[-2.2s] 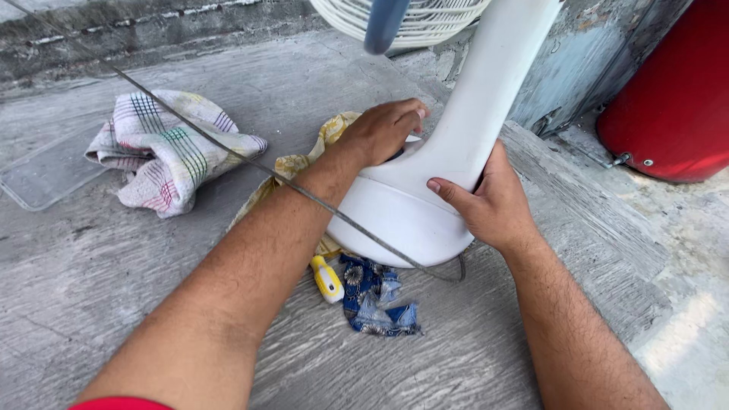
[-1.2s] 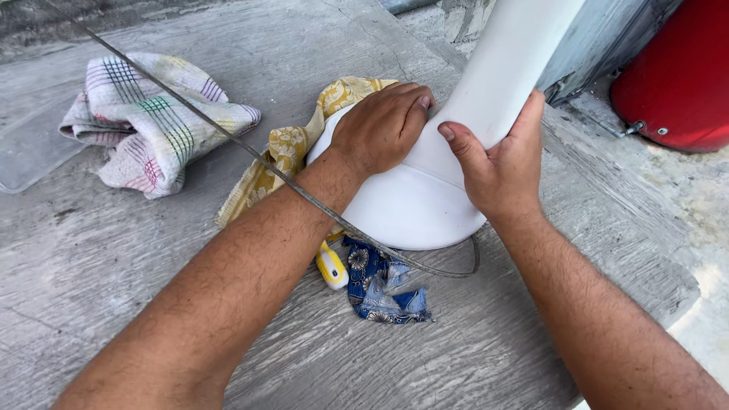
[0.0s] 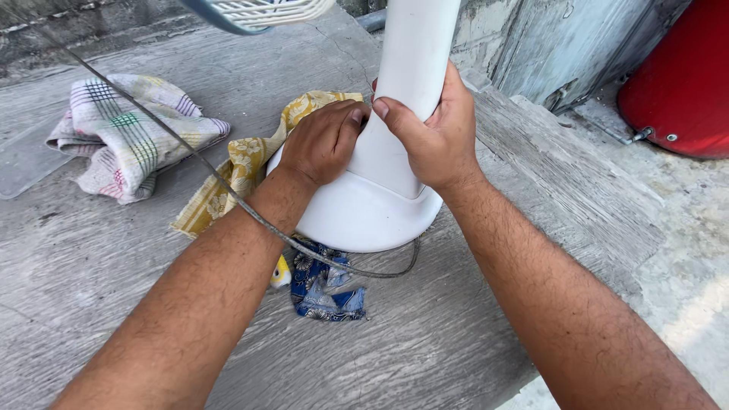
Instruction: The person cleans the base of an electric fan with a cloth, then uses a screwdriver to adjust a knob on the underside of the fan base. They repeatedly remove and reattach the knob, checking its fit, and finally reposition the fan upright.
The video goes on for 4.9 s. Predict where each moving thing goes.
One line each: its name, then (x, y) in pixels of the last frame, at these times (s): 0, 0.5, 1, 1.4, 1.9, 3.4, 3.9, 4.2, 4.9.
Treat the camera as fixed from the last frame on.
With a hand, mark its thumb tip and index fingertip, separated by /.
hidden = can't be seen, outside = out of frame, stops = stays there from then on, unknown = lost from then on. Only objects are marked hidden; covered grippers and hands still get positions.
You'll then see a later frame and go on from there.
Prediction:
white electric desk fan: (408, 91) (402, 95) (363, 97) (359, 103) (343, 131) (356, 73) (361, 73) (385, 60) (388, 72)
left hand: (356, 110)/(369, 116) (340, 126)/(346, 111) (417, 293)/(398, 286) (359, 215)/(347, 205) (428, 297)/(422, 285) (329, 83)/(359, 98) (257, 39)/(308, 68) (292, 59)/(320, 102) (291, 64)/(309, 101)
right hand: (383, 103)/(398, 68) (368, 46)/(388, 33) (319, 50)/(357, 16) (313, 69)/(353, 34) (309, 67)/(336, 53) (317, 81)/(349, 53) (326, 97)/(354, 56) (327, 95)/(352, 59) (327, 100)/(350, 61)

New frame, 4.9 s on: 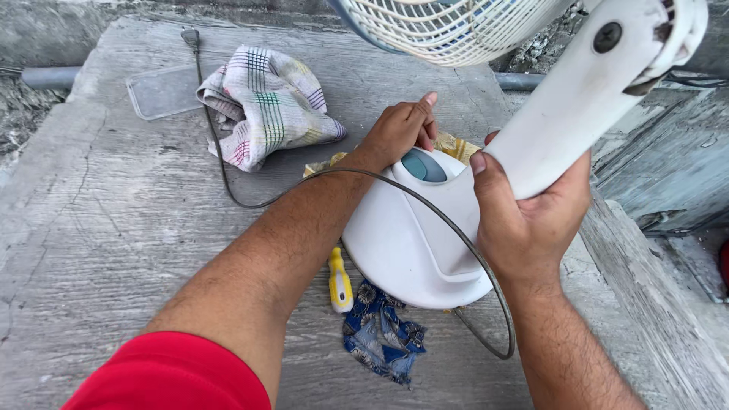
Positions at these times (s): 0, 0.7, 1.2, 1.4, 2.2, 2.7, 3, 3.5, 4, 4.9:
white electric desk fan: (538, 148) (524, 68) outside outside outside outside outside outside outside outside
left hand: (431, 96)/(428, 134) (482, 227)/(474, 76) outside/(457, 12) outside (364, 5)/outside (382, 38)/(364, 28) (394, 33)/(378, 26) (395, 41)/(376, 29) (392, 123)/(385, 81) (391, 127)/(403, 68)
right hand: (486, 157)/(529, 132) (509, 15)/outside outside outside outside (372, 86)/(430, 78) (393, 71)/(414, 98) (386, 105)/(440, 87) (395, 100)/(443, 68) (399, 90)/(453, 70)

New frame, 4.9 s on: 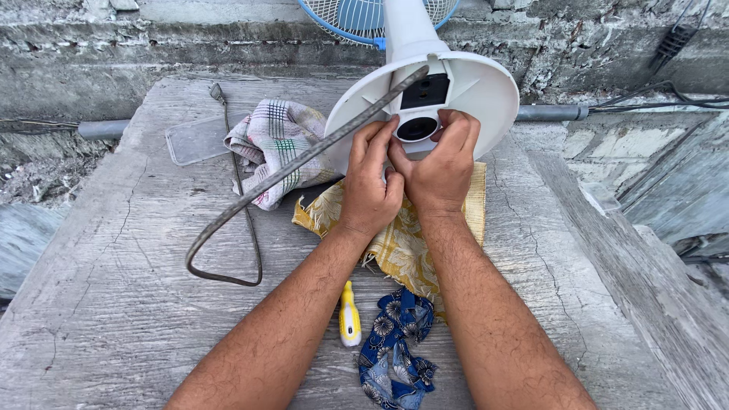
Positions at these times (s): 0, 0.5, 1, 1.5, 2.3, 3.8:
white electric desk fan: (411, 36) (391, 46) (381, 39) (395, 39) (399, 43) (390, 89)
left hand: (389, 171)/(394, 119) (348, 106)/(337, 75) (340, 100)/(344, 90) (343, 105)/(349, 84) (340, 105)/(347, 91) (349, 167)/(293, 126)
right hand: (394, 137)/(442, 116) (382, 143)/(435, 126) (382, 126)/(421, 135) (392, 117)/(428, 133) (383, 133)/(433, 125) (437, 179)/(457, 162)

